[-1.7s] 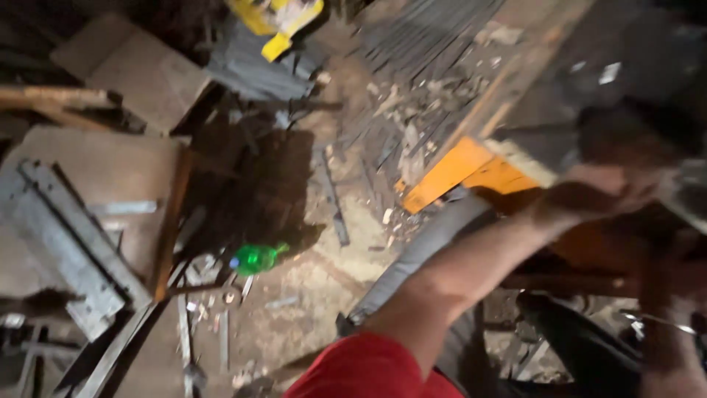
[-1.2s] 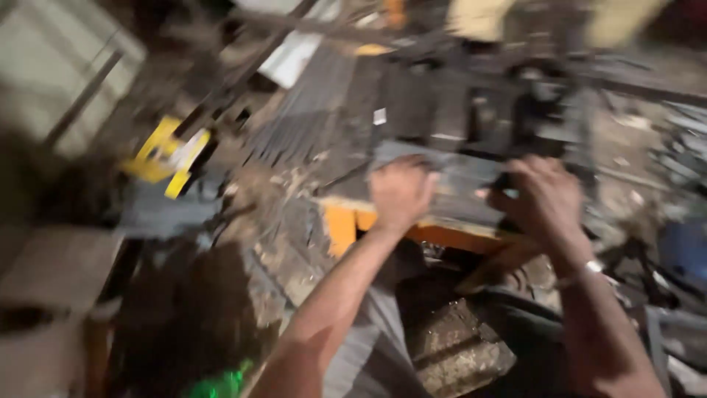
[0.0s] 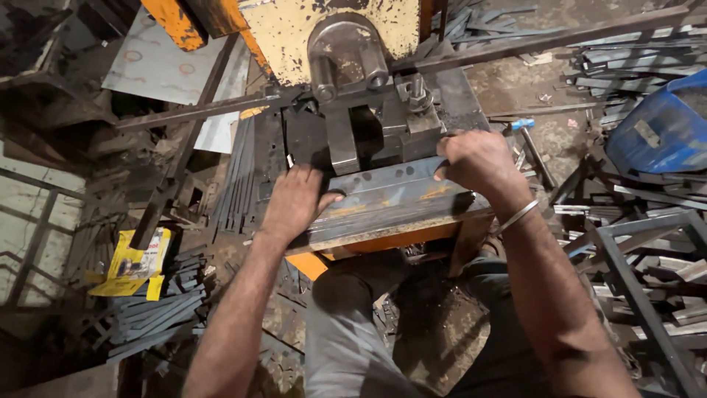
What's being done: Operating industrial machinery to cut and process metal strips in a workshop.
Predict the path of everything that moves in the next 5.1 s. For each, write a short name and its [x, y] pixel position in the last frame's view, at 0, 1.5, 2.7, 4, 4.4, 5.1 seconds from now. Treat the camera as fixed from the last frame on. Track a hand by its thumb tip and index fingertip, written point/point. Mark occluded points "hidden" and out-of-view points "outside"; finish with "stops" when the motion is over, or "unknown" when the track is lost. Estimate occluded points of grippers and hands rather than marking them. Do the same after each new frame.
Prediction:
grey flat steel strip with holes: [384, 178] [397, 73] [397, 75] [403, 75] [405, 78] [433, 63]
left hand: [341, 199]/[317, 179] [368, 134]/[336, 107] [353, 118]/[330, 98] [352, 121]/[344, 109] [354, 120]/[347, 111] [358, 115]/[347, 113]
right hand: [436, 177]/[450, 160] [458, 78]/[455, 57] [441, 81]/[447, 58] [443, 81]/[449, 59] [443, 84]/[443, 61] [397, 216]/[382, 183]

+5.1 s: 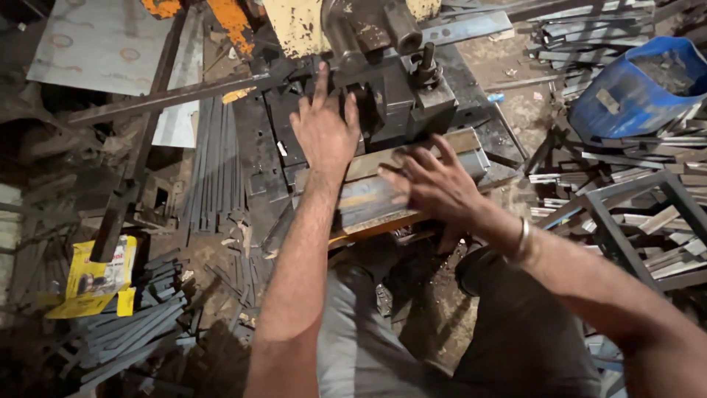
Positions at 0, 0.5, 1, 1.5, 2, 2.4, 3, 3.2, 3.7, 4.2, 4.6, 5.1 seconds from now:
grey flat steel strip with holes: [425, 38] [415, 42] [405, 46] [395, 51] [399, 51] [396, 53] [404, 50] [404, 49] [405, 52] [412, 44] [403, 51] [433, 49]

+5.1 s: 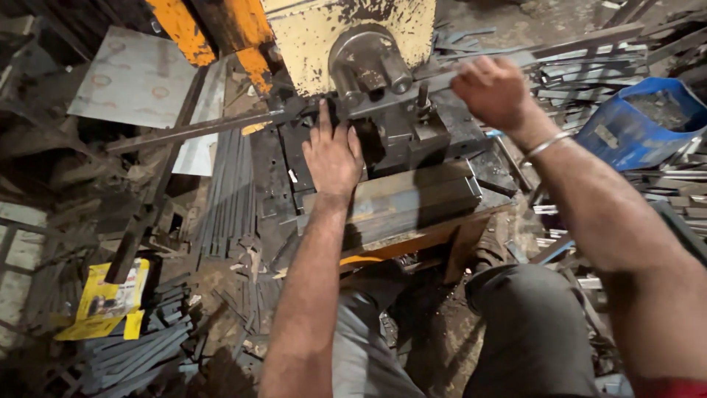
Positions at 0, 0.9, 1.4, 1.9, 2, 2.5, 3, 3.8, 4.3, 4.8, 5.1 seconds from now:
grey flat steel strip with holes: [440, 83] [524, 60] [509, 60] [430, 74] [426, 78] [411, 85] stops
left hand: [353, 131]/[345, 125] [352, 132]/[345, 129] [351, 131]/[344, 131] [353, 131]/[347, 129] [354, 132]/[348, 129] [355, 132]/[349, 127] [356, 132]/[349, 134] [356, 132]/[350, 135] [354, 132]/[345, 140] [352, 133]/[343, 135] [353, 130]/[342, 133]
right hand: [461, 82]/[464, 85] [512, 63]/[523, 59] [501, 62]/[507, 61] [424, 73]/[430, 85] [419, 75]/[422, 86] [434, 89]/[433, 56] [433, 89]/[437, 74] [444, 87]/[448, 71] [440, 90]/[445, 73] [438, 89]/[446, 72] [438, 87]/[441, 75]

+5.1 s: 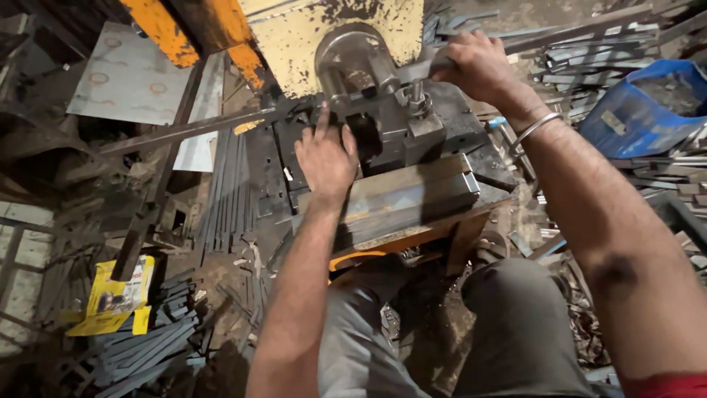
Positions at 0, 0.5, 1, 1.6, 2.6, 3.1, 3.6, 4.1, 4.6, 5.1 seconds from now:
grey flat steel strip with holes: [405, 76] [407, 78] [401, 76] [443, 69] [498, 126] [455, 124] [465, 125] [457, 140] stops
rust-streaked flat steel strip: [389, 201] [389, 201] [389, 201] [389, 201] [389, 201] [389, 201] [389, 201] [389, 201] [372, 189] [375, 191]
left hand: [346, 128]/[336, 131] [345, 128]/[338, 132] [345, 127]/[338, 129] [344, 123]/[337, 123] [341, 121]/[331, 119] [341, 120]/[331, 119] [340, 116]/[330, 117] [341, 124]/[321, 118] [343, 215]/[329, 188] [335, 203]/[336, 185]
right hand: [436, 81]/[439, 68] [434, 82]/[439, 59] [437, 76]/[431, 52] [480, 58]/[498, 56] [499, 157]/[516, 148] [480, 142]/[485, 128] [474, 163]/[483, 153] [399, 191]/[402, 160] [397, 199]/[400, 178] [396, 197]/[403, 172]

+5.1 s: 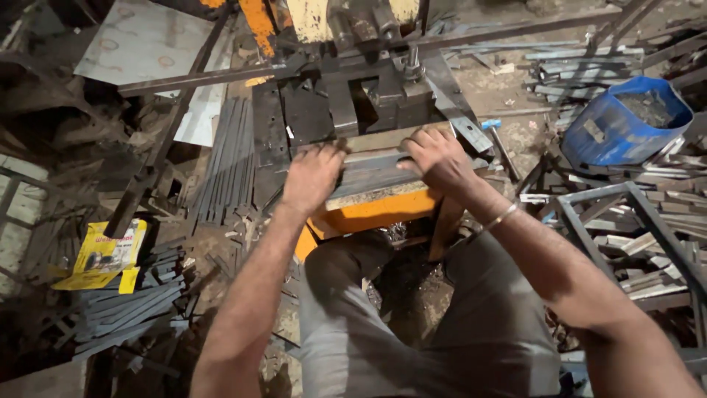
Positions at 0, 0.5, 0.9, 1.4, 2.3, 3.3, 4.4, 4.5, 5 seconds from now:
rust-streaked flat steel strip: [378, 160] [398, 84] [411, 52] [392, 64] [400, 60] stops
left hand: [341, 170]/[343, 154] [361, 102]/[343, 76] [347, 94]/[315, 73] [361, 96]/[340, 77] [362, 99]/[343, 84] [330, 72]/[320, 96] [329, 83]/[325, 96] stops
right hand: [397, 166]/[405, 145] [440, 97]/[455, 78] [446, 53]/[455, 28] [423, 70]/[419, 49] [421, 63]/[424, 50] [428, 59]/[434, 42] [436, 61]/[438, 53] [436, 62]/[437, 53] [435, 63]/[439, 45]

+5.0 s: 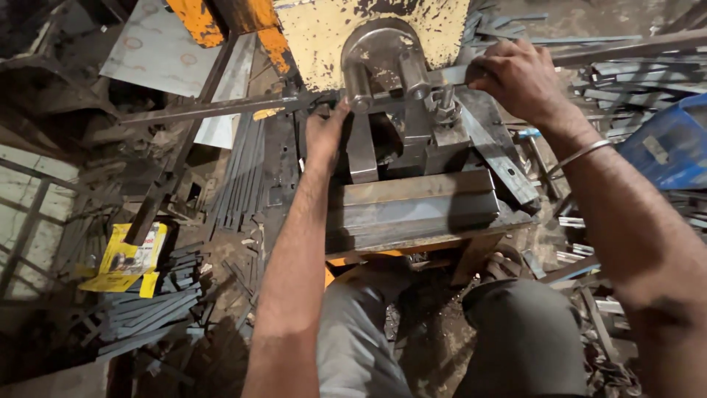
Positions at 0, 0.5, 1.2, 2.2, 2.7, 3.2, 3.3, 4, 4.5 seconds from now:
rust-streaked flat steel strip: [431, 80] [438, 81] [428, 84] [447, 77] [636, 64] [560, 72] [557, 71] [505, 69] [447, 79]
left hand: [347, 101]/[341, 114] [350, 99]/[341, 120] [348, 99]/[344, 121] [337, 115]/[333, 126] [312, 122]/[320, 131] [342, 133]/[344, 135] [357, 128]/[354, 130] [379, 113]/[369, 113] [377, 115]/[366, 106]
right hand: [470, 88]/[476, 66] [469, 91]/[476, 74] [463, 91]/[467, 65] [490, 75]/[492, 79] [622, 75]/[644, 54] [543, 75]/[554, 75] [544, 72]/[553, 73] [493, 75]/[500, 77] [462, 87]/[471, 95]

